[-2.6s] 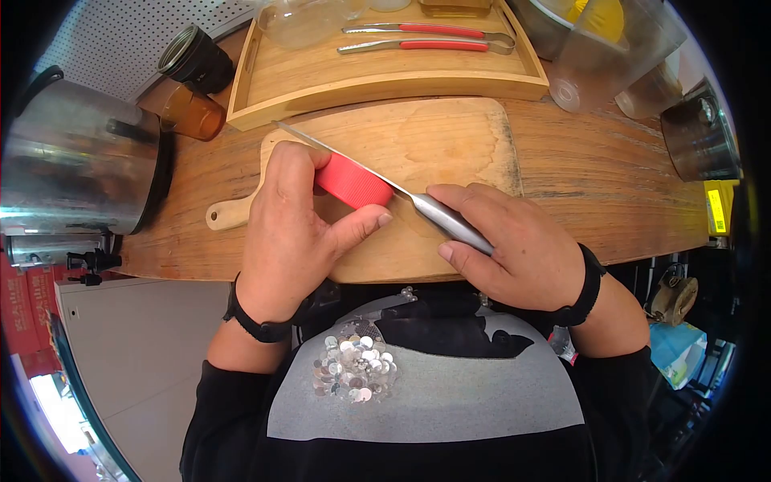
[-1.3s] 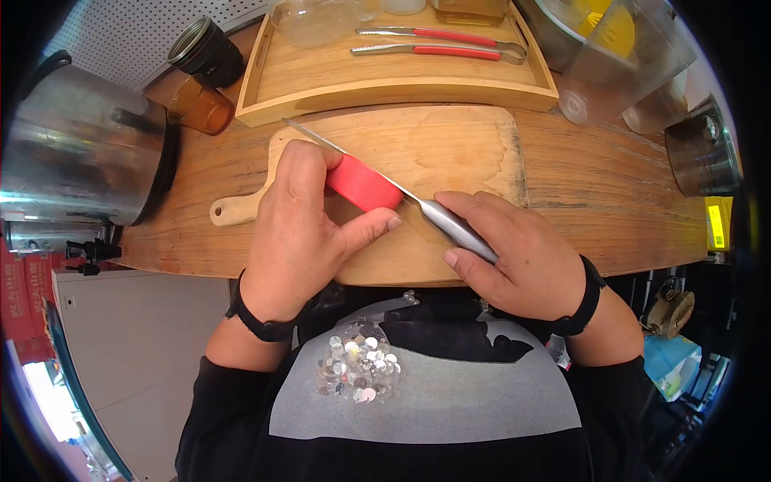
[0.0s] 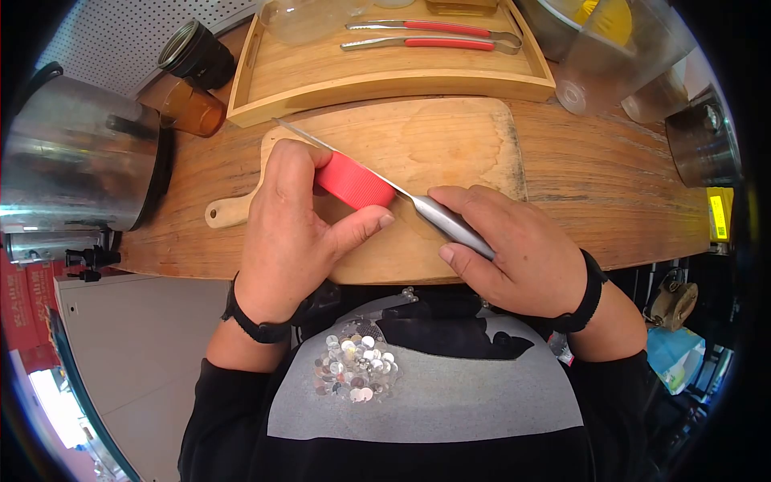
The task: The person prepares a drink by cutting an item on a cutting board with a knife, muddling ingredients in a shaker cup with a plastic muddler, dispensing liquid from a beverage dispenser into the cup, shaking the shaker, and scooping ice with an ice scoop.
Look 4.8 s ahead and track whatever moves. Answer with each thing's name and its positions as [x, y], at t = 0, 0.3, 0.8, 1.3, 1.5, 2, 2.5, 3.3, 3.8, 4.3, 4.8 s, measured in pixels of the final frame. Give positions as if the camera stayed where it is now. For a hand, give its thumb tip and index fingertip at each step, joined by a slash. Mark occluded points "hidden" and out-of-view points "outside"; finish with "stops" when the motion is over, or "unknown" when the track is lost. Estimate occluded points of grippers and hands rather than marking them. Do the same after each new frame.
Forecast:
steel kitchen knife: [392, 184] [391, 181] [393, 184] [391, 185] [391, 182] [395, 185] [396, 187] [397, 189] [403, 193] [406, 203] [403, 202]
red ribbed plastic cap: hidden [357, 181] [354, 183] [356, 182] [355, 182] [355, 182] [355, 182] [357, 185] [365, 194] [378, 227] [365, 211]
right hand: [453, 252]/[440, 199] [458, 253]/[444, 196] [456, 252]/[442, 198] [453, 253]/[439, 198] [455, 252]/[442, 197] [455, 250]/[442, 198] [459, 253]/[443, 199] [459, 254]/[446, 201] [468, 263]/[454, 206] [472, 266]/[459, 214] [474, 266]/[455, 207]

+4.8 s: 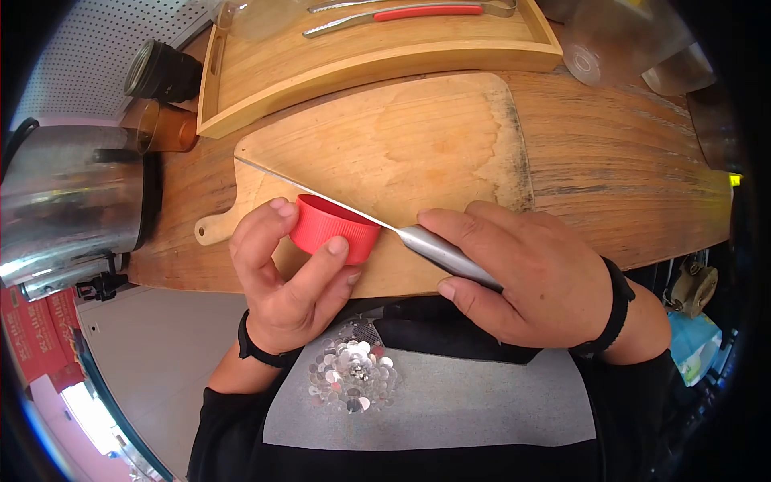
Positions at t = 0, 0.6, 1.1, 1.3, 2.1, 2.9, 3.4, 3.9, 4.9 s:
red ribbed plastic cap: [336, 229] [329, 226] [324, 224] [318, 220] [316, 218] [323, 219] [314, 213] stops
left hand: [347, 262]/[346, 242] [327, 256]/[329, 230] [328, 255]/[316, 223] [326, 255]/[305, 219] [327, 252]/[304, 219] [337, 261]/[330, 232] [327, 249]/[306, 218] [324, 245]/[296, 212] [321, 245]/[293, 211]

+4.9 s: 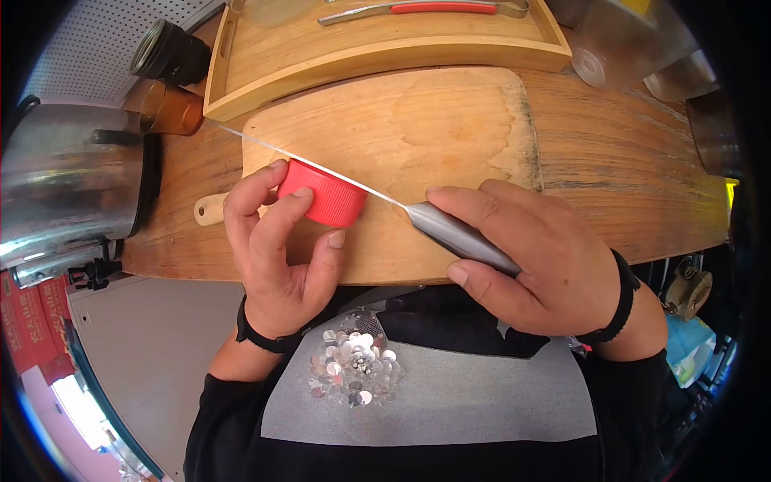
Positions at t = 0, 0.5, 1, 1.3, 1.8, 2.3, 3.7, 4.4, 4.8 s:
red ribbed plastic cap: [323, 193] [324, 193] [325, 193] [325, 193] [320, 190] [344, 205] [327, 193] [324, 193] [357, 204]
left hand: [332, 229]/[307, 190] [307, 224]/[311, 188] [287, 224]/[312, 191] [292, 222]/[311, 191] [297, 222]/[295, 179] [314, 236]/[336, 214] [311, 227]/[304, 191] [317, 228]/[311, 186] [327, 231]/[326, 188]

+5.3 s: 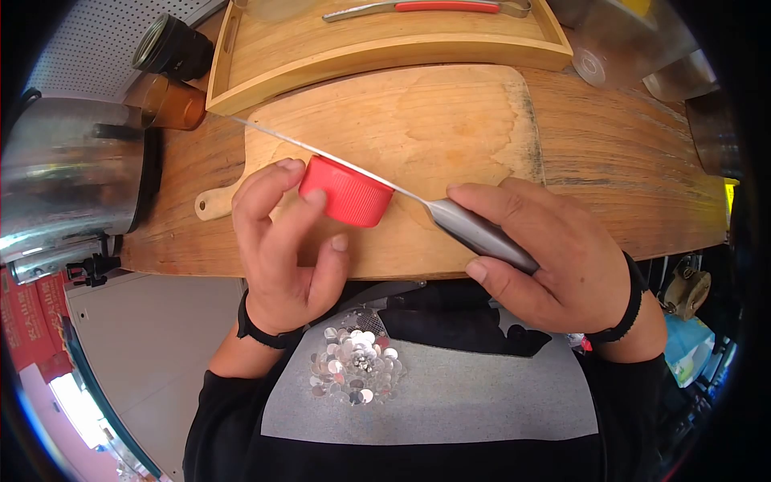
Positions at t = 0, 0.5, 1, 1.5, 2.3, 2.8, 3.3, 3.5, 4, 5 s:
red ribbed plastic cap: [347, 192] [337, 196] [328, 193] [326, 193] [335, 191] [331, 191] [329, 190] [325, 188] [324, 187] [333, 188]
left hand: [330, 232]/[331, 194] [321, 228]/[333, 193] [321, 222]/[313, 185] [323, 227]/[323, 195] [329, 227]/[314, 182] [331, 234]/[332, 199] [323, 229]/[326, 195] [305, 221]/[319, 190] [293, 216]/[313, 186] [313, 224]/[332, 190]

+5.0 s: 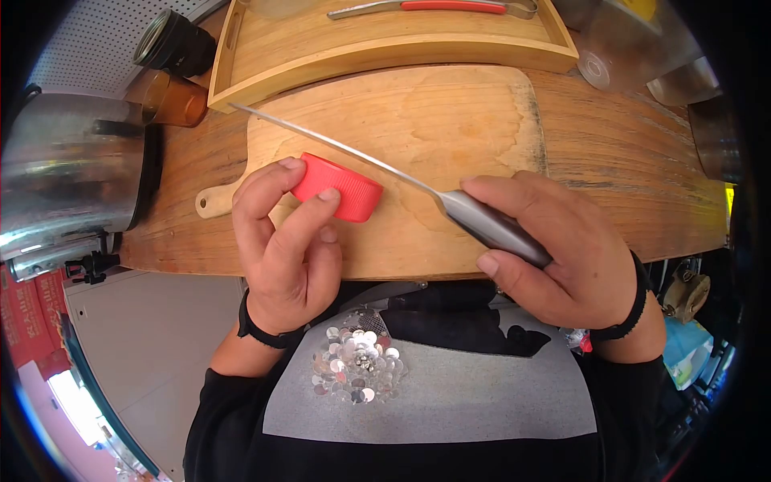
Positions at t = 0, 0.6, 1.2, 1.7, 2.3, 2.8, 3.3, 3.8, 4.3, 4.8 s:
steel kitchen knife: [405, 177] [401, 187] [395, 188] [394, 189] [396, 189] [393, 181] [393, 191] stops
red ribbed plastic cap: [337, 188] [332, 192] [329, 182] [353, 198] [350, 194] [340, 186] [337, 197] [342, 201] [348, 205] [347, 204]
left hand: [316, 224]/[337, 190] [320, 227]/[336, 191] [319, 219]/[320, 172] [325, 225]/[326, 179] [324, 228]/[342, 197] [322, 223]/[317, 183] [325, 221]/[325, 185] [334, 227]/[332, 189] [363, 240]/[349, 202] [371, 252]/[351, 206]
right hand: [497, 263]/[476, 193] [488, 259]/[466, 195] [484, 258]/[461, 199] [484, 259]/[461, 200] [486, 262]/[462, 199] [484, 266]/[463, 195] [483, 264]/[459, 199] [477, 260]/[455, 204] [481, 268]/[455, 206] [481, 268]/[458, 200]

